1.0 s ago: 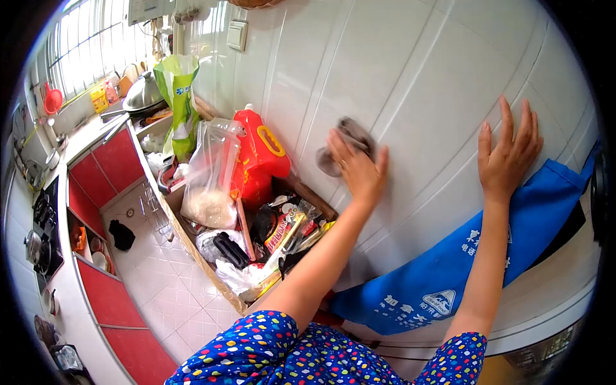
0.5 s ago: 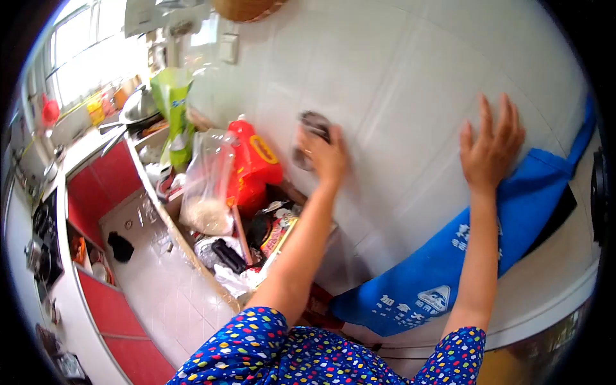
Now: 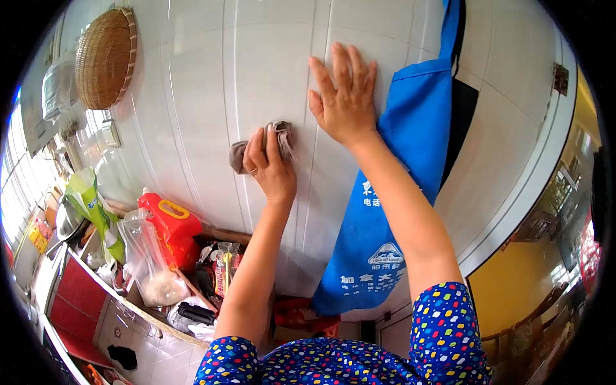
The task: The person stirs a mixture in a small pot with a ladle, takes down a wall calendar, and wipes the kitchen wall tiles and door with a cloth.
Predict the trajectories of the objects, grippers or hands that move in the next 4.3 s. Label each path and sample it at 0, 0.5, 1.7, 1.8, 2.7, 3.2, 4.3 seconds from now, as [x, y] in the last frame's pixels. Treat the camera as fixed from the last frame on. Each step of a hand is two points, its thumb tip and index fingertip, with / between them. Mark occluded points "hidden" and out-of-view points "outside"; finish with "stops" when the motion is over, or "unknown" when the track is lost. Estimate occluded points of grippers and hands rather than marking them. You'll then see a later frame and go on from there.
gray cleaning cloth: [261, 146] [358, 105] outside outside outside outside outside
left hand: [283, 150]/[269, 126] [370, 117]/[388, 99] outside outside [300, 29]/[322, 11] outside outside
right hand: [314, 93]/[315, 60] [339, 94]/[334, 62] [380, 85]/[380, 53] [380, 85]/[380, 53] [385, 100]/[374, 77] [385, 103]/[377, 77] [386, 110]/[381, 77]

